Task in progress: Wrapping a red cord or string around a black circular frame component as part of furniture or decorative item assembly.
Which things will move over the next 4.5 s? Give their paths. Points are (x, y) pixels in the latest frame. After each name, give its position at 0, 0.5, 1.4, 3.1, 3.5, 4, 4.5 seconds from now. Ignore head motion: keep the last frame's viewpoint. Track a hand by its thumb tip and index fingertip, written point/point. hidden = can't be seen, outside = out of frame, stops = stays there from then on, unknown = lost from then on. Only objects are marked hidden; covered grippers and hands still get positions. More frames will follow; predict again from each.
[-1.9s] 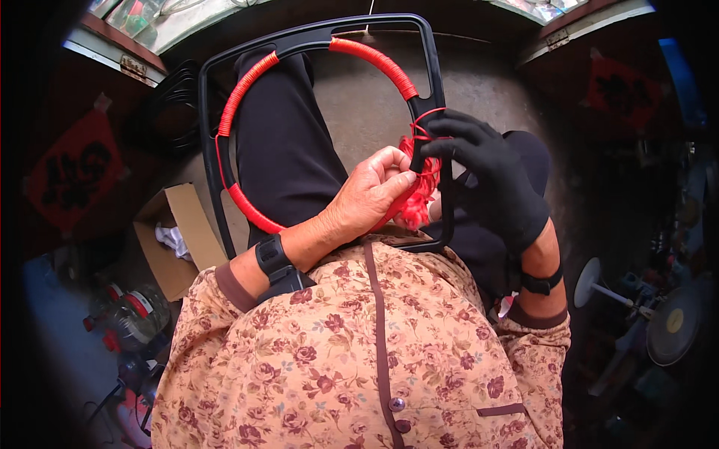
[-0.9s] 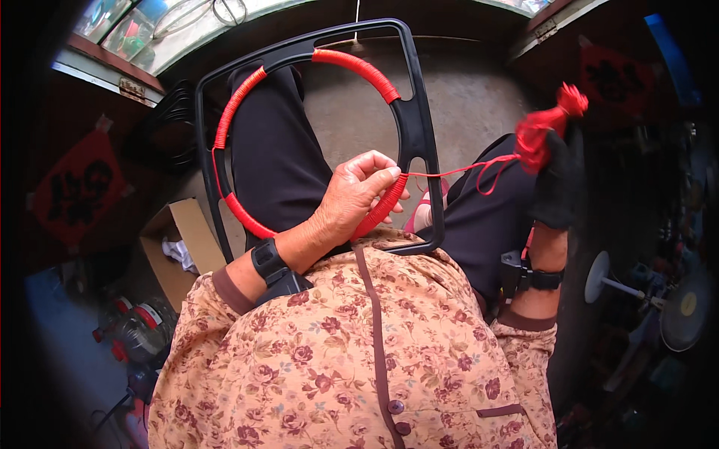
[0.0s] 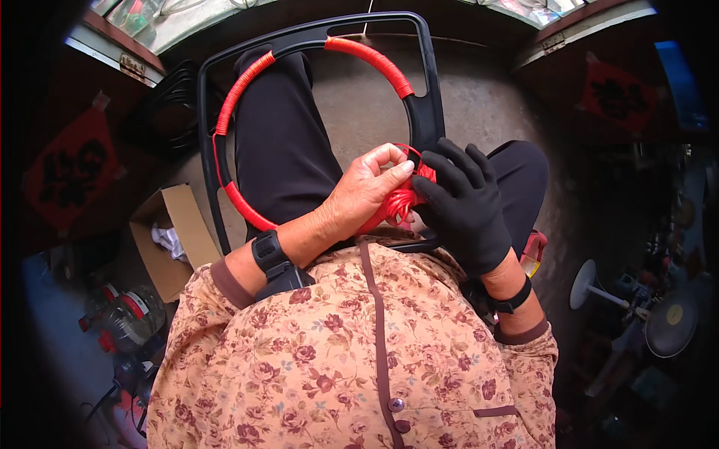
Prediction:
bundle of red cord: (404, 196) (561, 209) (392, 134) (555, 141) (414, 89) (412, 187) (573, 216)
right hand: (429, 206)/(422, 183) (572, 207)/(558, 189) (411, 138)/(399, 118) (565, 151)/(564, 131) (401, 134)/(391, 119) (439, 197)/(426, 163) (563, 211)/(564, 192)

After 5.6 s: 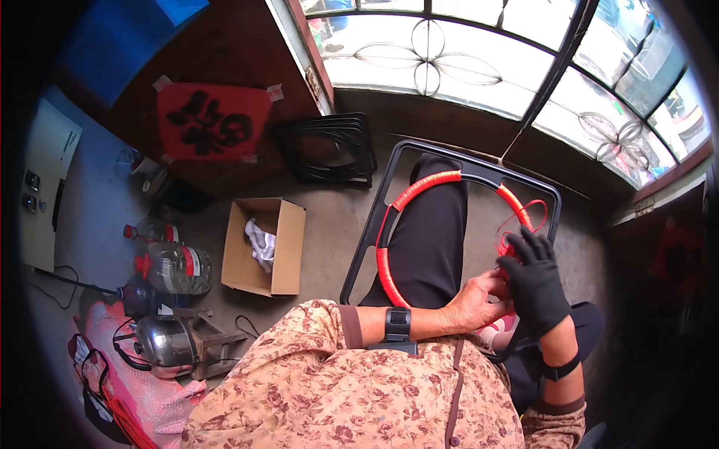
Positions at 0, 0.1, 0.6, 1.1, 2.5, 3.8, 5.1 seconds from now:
black plastic frame with red-wrapped ring: (455, 247) (452, 245) (437, 235) (443, 242) (455, 250) stops
bundle of red cord: (508, 248) (509, 273) (544, 312) (636, 353) (498, 309) (503, 268) (561, 243)
left hand: (510, 300)/(510, 291) (509, 300)/(507, 298) (499, 280)/(500, 285) (496, 279)/(499, 281) (507, 288)/(504, 290) stops
right hand: (514, 279)/(510, 260) (530, 289)/(529, 263) (562, 310)/(555, 292) (641, 353)/(638, 341) (516, 319)/(520, 304) (512, 270)/(510, 253) (569, 267)/(581, 248)

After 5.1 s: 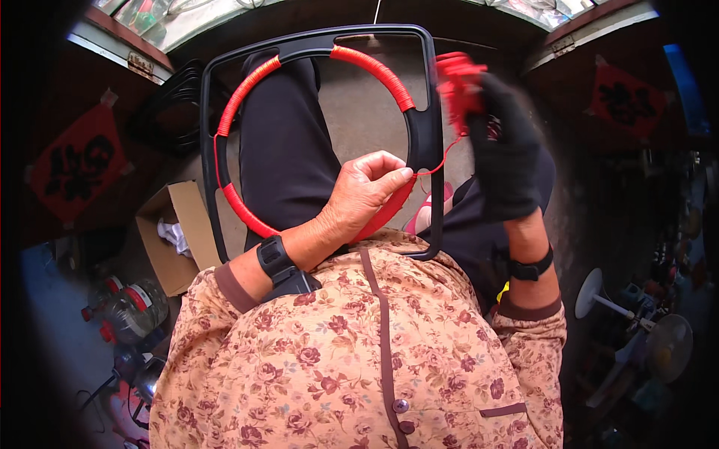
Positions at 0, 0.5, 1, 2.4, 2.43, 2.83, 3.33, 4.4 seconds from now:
bundle of red cord: (458, 88) (395, 151) (506, 214) (369, 110) (367, 110) (409, 194) (411, 190) (576, 206)
left hand: (408, 171)/(408, 170) (406, 169)/(407, 164) (403, 167)/(408, 173) (402, 167)/(399, 160) (402, 169)/(399, 162) (399, 157)/(404, 160) stops
right hand: (482, 116)/(491, 88) (420, 142)/(402, 113) (520, 178)/(500, 169) (381, 141)/(362, 121) (384, 137)/(367, 116) (440, 182)/(438, 156) (424, 199)/(422, 178) (565, 201)/(573, 187)

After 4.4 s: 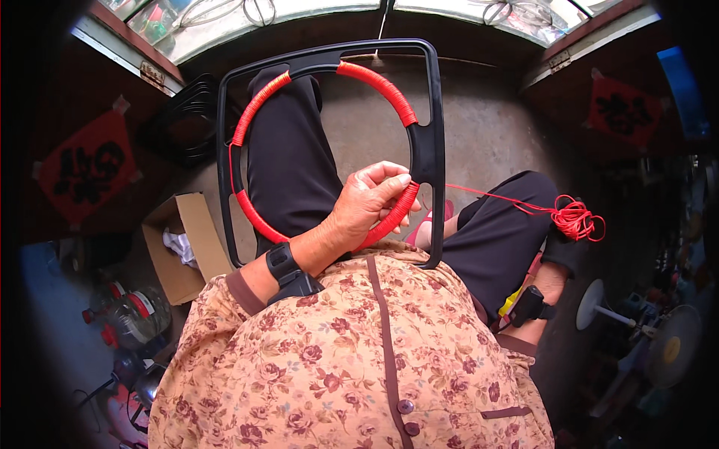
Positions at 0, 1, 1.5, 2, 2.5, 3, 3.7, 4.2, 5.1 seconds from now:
black plastic frame with red-wrapped ring: (328, 157) (325, 158) (342, 154) (329, 154) (328, 153) (327, 154) (331, 151) (322, 154) (329, 157)
bundle of red cord: (574, 219) (546, 226) (597, 240) (421, 245) (387, 147) (395, 160) (401, 162) (555, 190) (469, 223)
left hand: (407, 172)/(412, 174) (382, 169)/(382, 173) (411, 187)/(412, 192) (399, 172)/(404, 180) (377, 164)/(401, 180) (387, 163)/(409, 181) (390, 171)/(416, 185) (392, 168)/(402, 178) (402, 177)/(407, 188)
right hand: (563, 214)/(570, 200) (586, 242)/(601, 232) (618, 224)/(620, 212) (442, 245)/(430, 232) (405, 152)/(401, 127) (441, 156)/(464, 110) (436, 176)/(438, 162) (567, 209)/(561, 194) (490, 182)/(478, 190)

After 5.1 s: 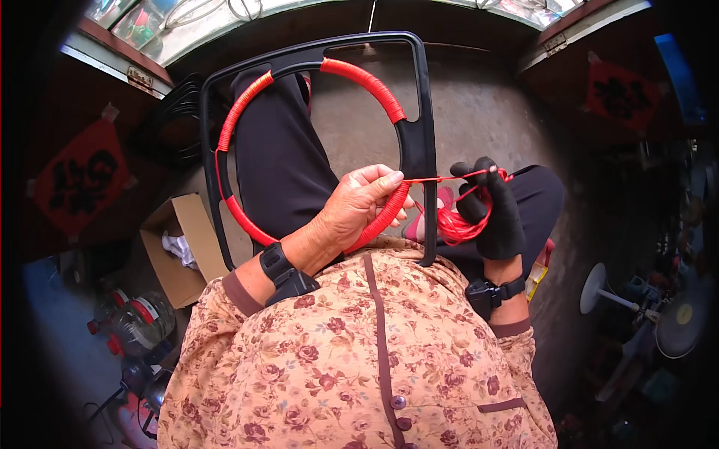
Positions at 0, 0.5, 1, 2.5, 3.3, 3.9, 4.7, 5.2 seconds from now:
black plastic frame with red-wrapped ring: (317, 155) (318, 158) (318, 164) (341, 137) (319, 156) (306, 156) (312, 155) (313, 154)
bundle of red cord: (466, 216) (457, 217) (448, 211) (486, 219) (591, 218) (380, 128) (557, 212) (465, 208)
left hand: (394, 171)/(401, 181) (397, 176)/(401, 184) (401, 187)/(404, 192) (433, 192)/(427, 195) (419, 180)/(412, 188) (362, 165)/(378, 165) (416, 182)/(411, 192) (418, 183)/(413, 190)
right hand: (486, 172)/(475, 180) (472, 180)/(471, 194) (431, 188)/(436, 199) (509, 185)/(491, 183) (626, 218)/(612, 202) (434, 165)/(429, 159) (590, 213)/(578, 192) (458, 198)/(447, 192)

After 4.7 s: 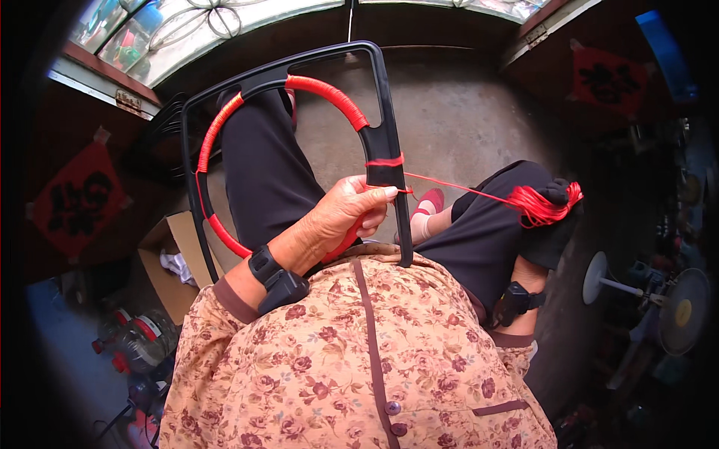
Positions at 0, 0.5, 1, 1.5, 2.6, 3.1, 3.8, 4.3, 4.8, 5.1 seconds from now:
bundle of red cord: (545, 203) (449, 207) (456, 226) (468, 234) (587, 245) (573, 205) (352, 155) (547, 188) (438, 202) (451, 199)
left hand: (396, 185)/(392, 196) (398, 186)/(395, 193) (395, 184)/(391, 189) (379, 181)/(379, 188) (374, 176)/(377, 187) (375, 173)/(381, 179) (363, 176)/(355, 156) (371, 170)/(373, 182) (367, 159)/(372, 168) (368, 170)/(370, 177)
right hand: (580, 201)/(565, 181) (442, 197)/(431, 193) (441, 216)/(446, 232) (477, 209)/(468, 225) (608, 241)/(602, 237) (588, 197)/(577, 184) (386, 178)/(388, 136) (555, 183)/(552, 176) (421, 186)/(415, 188) (471, 155)/(459, 165)

